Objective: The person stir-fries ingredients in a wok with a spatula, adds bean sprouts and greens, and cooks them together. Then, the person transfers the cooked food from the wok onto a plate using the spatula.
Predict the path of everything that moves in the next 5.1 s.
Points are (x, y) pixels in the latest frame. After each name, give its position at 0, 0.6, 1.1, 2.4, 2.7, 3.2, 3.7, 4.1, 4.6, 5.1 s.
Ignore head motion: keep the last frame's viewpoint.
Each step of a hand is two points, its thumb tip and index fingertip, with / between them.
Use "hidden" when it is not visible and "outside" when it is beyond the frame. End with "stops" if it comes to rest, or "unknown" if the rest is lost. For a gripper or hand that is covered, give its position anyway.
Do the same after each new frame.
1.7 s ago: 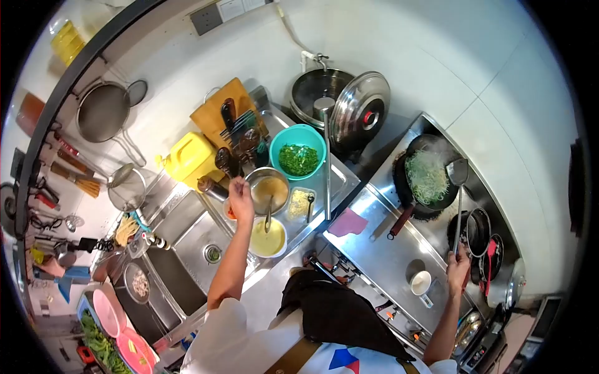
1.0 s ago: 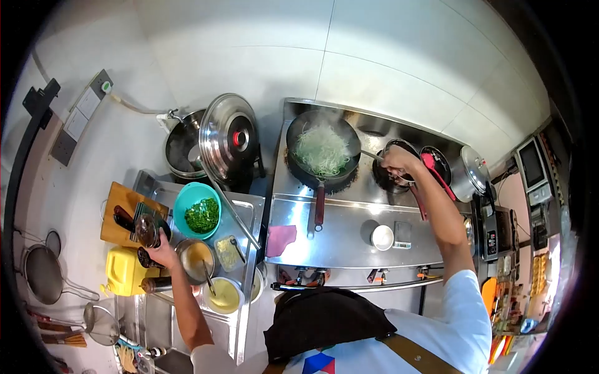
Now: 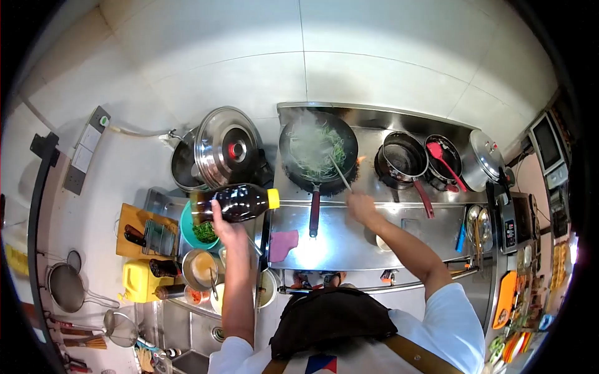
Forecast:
long metal spatula: (339, 172) (345, 176) (362, 154) (338, 169) (340, 170) (340, 167) (331, 166) (352, 174) (344, 178) (345, 181)
dark sauce bottle with yellow cap: (234, 203) (288, 165) (308, 85) (148, 240) (166, 245) stops
left hand: (212, 202)/(217, 196) (279, 157)/(270, 153) (314, 84)/(300, 83) (154, 237)/(139, 242) (168, 240)/(153, 251) (175, 255)/(160, 258) (315, 205)/(313, 206) (330, 200)/(326, 204) (327, 204)/(323, 212) (324, 225)/(321, 230)
right hand: (347, 201)/(345, 188) (352, 196)/(359, 189) (370, 191)/(371, 180) (347, 199)/(350, 180) (355, 200)/(353, 192) (340, 162)/(342, 163) (356, 180)/(352, 180) (377, 202)/(374, 194) (369, 202)/(369, 199) (367, 202)/(365, 193)

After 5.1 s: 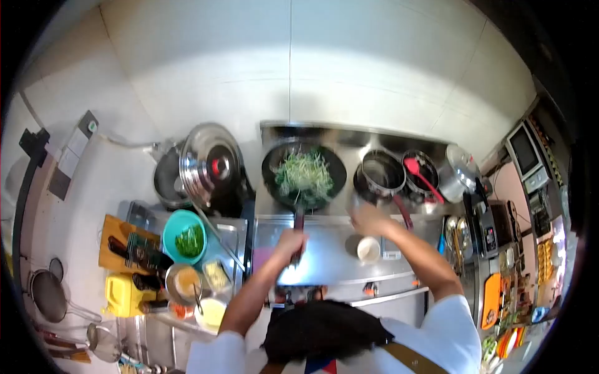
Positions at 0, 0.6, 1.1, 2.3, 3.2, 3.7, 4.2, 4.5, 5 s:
black wok with red handle: (303, 175) (302, 172) (301, 163) stops
long metal spatula: (328, 196) (330, 200) (328, 187) (338, 164) (320, 175) (314, 169) (335, 166) (334, 169) (342, 167)
left hand: (308, 237)/(305, 242) (309, 232)/(305, 238) (312, 221)/(310, 224) (292, 227)/(290, 223) (292, 230)/(290, 226) (293, 227)/(291, 223) (299, 227)/(295, 223) stops
right hand: (349, 215)/(347, 207) (358, 223)/(358, 219) (356, 207)/(351, 209) (369, 158)/(365, 160) (346, 175)/(345, 178) (337, 169)/(344, 172) (359, 169)/(364, 172) (351, 172)/(351, 175) (364, 162)/(368, 163)

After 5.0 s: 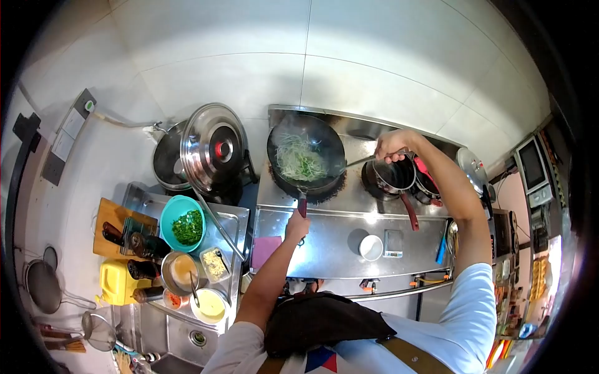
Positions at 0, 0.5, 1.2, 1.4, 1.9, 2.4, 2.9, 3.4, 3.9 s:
black wok with red handle: (305, 154) (306, 153) (307, 155) (308, 157) (307, 158) (306, 157) (315, 160) (318, 161) (315, 157)
long metal spatula: (356, 163) (336, 155) (322, 157) (337, 168) (355, 165) (332, 150) (357, 188) (356, 199) (342, 194)
left hand: (307, 219)/(302, 215) (307, 220)/(302, 215) (310, 220)/(305, 216) (313, 219)/(308, 219) (322, 220)/(318, 219) (326, 218)/(320, 215) (321, 206)/(315, 212) (321, 220)/(315, 227) (322, 218)/(318, 223)
right hand: (379, 159)/(384, 161) (362, 163)/(368, 167) (356, 167)/(334, 161) (380, 174)/(361, 169) (380, 178)/(377, 179) (339, 166)/(339, 169) (390, 210)/(384, 204) (392, 226)/(386, 217) (370, 219)/(362, 204)

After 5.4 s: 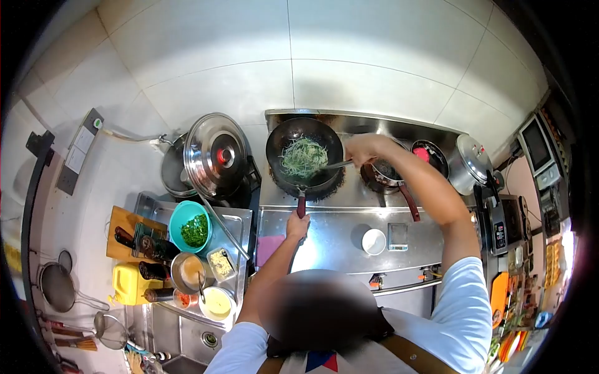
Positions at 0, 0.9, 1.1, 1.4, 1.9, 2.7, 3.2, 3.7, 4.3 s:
long metal spatula: (335, 165) (347, 155) (328, 151) (348, 151) (321, 149) (322, 163) (343, 177) (343, 178) (324, 191)
left hand: (308, 215)/(302, 215) (311, 215)/(304, 214) (310, 215)/(304, 214) (309, 215)/(303, 215) (309, 215)/(302, 215) (307, 214)/(303, 215) (317, 211)/(315, 216) (320, 214)/(317, 215) (307, 285)/(304, 285)
right hand: (361, 165)/(356, 164) (362, 151)/(363, 154) (345, 164)/(343, 163) (367, 149)/(373, 149) (342, 155)/(349, 157) (355, 166)/(342, 162) (377, 202)/(368, 191) (368, 203)/(361, 190) (352, 256)/(352, 253)

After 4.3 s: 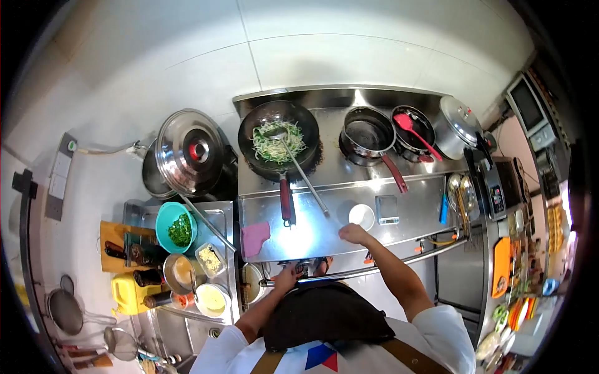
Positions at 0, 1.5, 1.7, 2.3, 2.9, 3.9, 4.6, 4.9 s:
white plate: hidden (506, 336) (506, 336) (506, 336) (511, 337) (482, 293) (330, 229) (327, 226)
left hand: (297, 270)/(295, 270) (405, 298)/(402, 293) (440, 303)/(437, 302) (473, 307)/(472, 307) (471, 334)/(469, 337) (391, 329)/(389, 329) (329, 356)/(330, 355) (300, 302)/(298, 300)
right hand: (340, 236)/(339, 233) (419, 354)/(418, 350) (440, 360)/(439, 359) (506, 342)/(506, 341) (507, 342)/(504, 343) (489, 298)/(485, 297) (348, 235)/(345, 232) (339, 202)/(339, 204)

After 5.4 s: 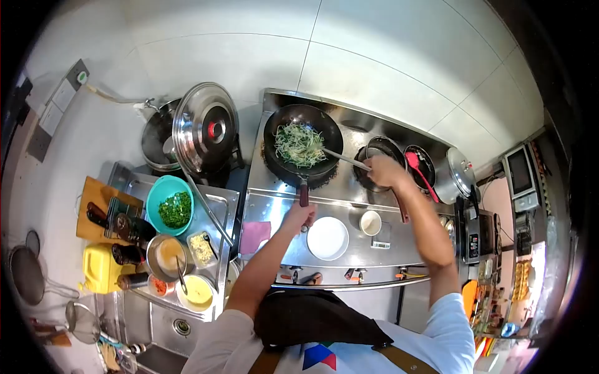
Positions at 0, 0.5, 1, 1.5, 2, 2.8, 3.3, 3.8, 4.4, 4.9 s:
black wok with red handle: (302, 140) (303, 139) (299, 143) (299, 142) (300, 142) (299, 145) (298, 146) (301, 153) (306, 164) (321, 183)
long metal spatula: (343, 158) (336, 147) (355, 144) (330, 131) (318, 125) (336, 156) (346, 163) (343, 173) (339, 206) (356, 230)
left hand: (315, 206)/(311, 207) (304, 208)/(300, 209) (315, 209)/(311, 209) (314, 210)/(311, 209) (315, 209)/(311, 209) (307, 218)/(303, 219) (311, 222)/(306, 223) (311, 235)/(306, 235) (289, 247)/(284, 247) (287, 263)/(280, 262)
right hand: (371, 174)/(368, 171) (368, 148)/(368, 149) (378, 133)/(385, 137) (365, 138)/(364, 137) (345, 141)/(344, 140) (362, 165)/(360, 162) (385, 192)/(378, 176) (378, 179)/(377, 179) (361, 232)/(359, 226) (374, 264)/(374, 256)

